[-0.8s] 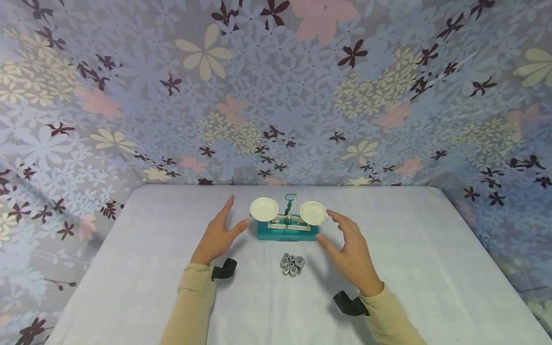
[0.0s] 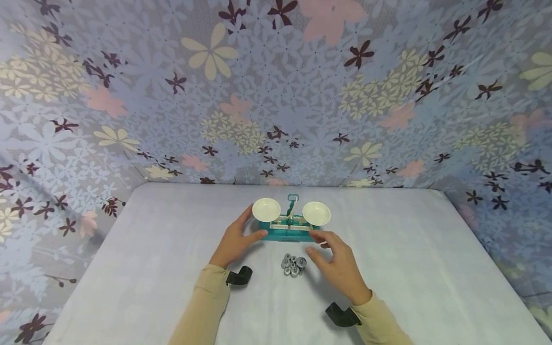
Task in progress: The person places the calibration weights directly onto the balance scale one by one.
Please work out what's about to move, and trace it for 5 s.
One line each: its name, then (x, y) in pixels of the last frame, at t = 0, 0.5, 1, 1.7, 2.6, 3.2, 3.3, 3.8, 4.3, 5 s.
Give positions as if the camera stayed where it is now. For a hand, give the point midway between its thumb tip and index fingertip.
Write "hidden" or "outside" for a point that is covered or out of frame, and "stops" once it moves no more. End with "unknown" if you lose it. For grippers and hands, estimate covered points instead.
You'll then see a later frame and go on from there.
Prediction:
large silver calibration weight: (301, 263) (301, 263) (299, 262) (299, 263) (299, 263) (301, 260) (301, 259) (303, 252) (304, 244) (309, 230)
right hand: (314, 240) (306, 250) (306, 257) (307, 260) (308, 257) (310, 254) (310, 253) (312, 246) (315, 239) (319, 224)

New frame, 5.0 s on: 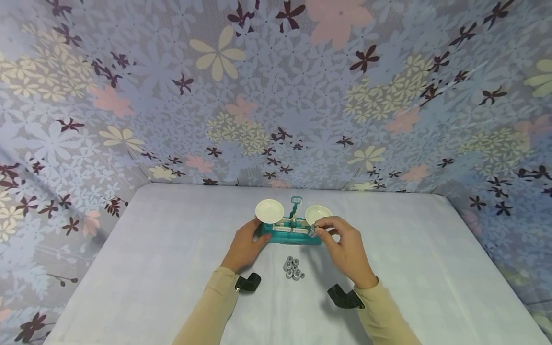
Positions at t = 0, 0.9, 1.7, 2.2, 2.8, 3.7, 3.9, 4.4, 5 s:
large silver calibration weight: (312, 232) (314, 216) (320, 212) stops
right hand: (322, 226) (325, 210) (329, 207) (330, 207) (330, 208) (332, 204) (331, 204) (319, 217) (315, 230)

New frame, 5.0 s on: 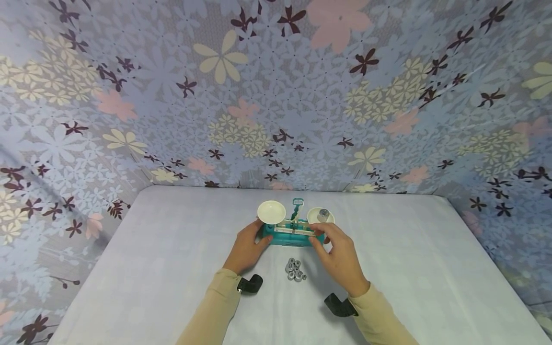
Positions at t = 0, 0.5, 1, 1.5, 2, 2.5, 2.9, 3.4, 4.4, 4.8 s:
tiny silver calibration weight: (304, 277) (304, 277) (304, 277) (304, 277) (304, 276) (304, 276) (305, 277) (305, 276) (310, 268) (318, 260)
right hand: (316, 231) (315, 244) (312, 255) (308, 266) (309, 272) (311, 274) (311, 274) (312, 271) (318, 262) (326, 256)

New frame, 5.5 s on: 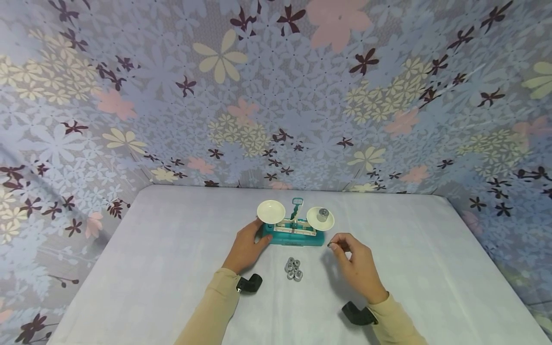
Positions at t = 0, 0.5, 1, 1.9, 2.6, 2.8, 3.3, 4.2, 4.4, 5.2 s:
tiny silver calibration weight: (329, 246) (329, 239) (330, 232) (329, 224) stops
right hand: (338, 242) (338, 235) (339, 229) (338, 221) (335, 220) (334, 220) (335, 220) (334, 224) (332, 228) (320, 250)

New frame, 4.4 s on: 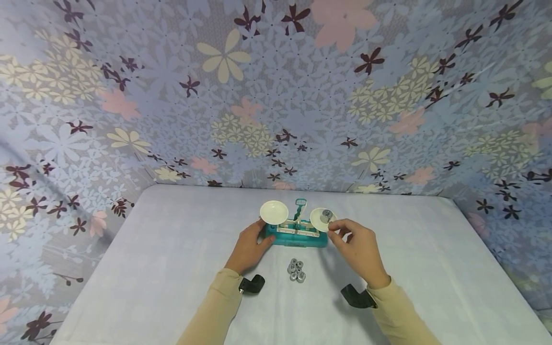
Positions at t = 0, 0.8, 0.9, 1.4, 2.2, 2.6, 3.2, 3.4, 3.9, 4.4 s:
right hand: (335, 229) (323, 252) (323, 254) (317, 264) (309, 273) stops

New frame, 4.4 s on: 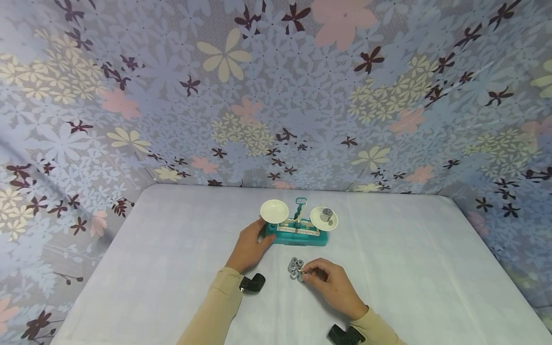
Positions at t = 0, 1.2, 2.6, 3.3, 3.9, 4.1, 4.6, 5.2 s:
medium silver calibration weight: (301, 276) (305, 269) (312, 250) (313, 242) (314, 235) (316, 232) (320, 225) (322, 219)
right hand: (309, 272) (314, 264) (322, 246) (322, 238) (323, 232) (324, 228) (326, 221) (329, 215)

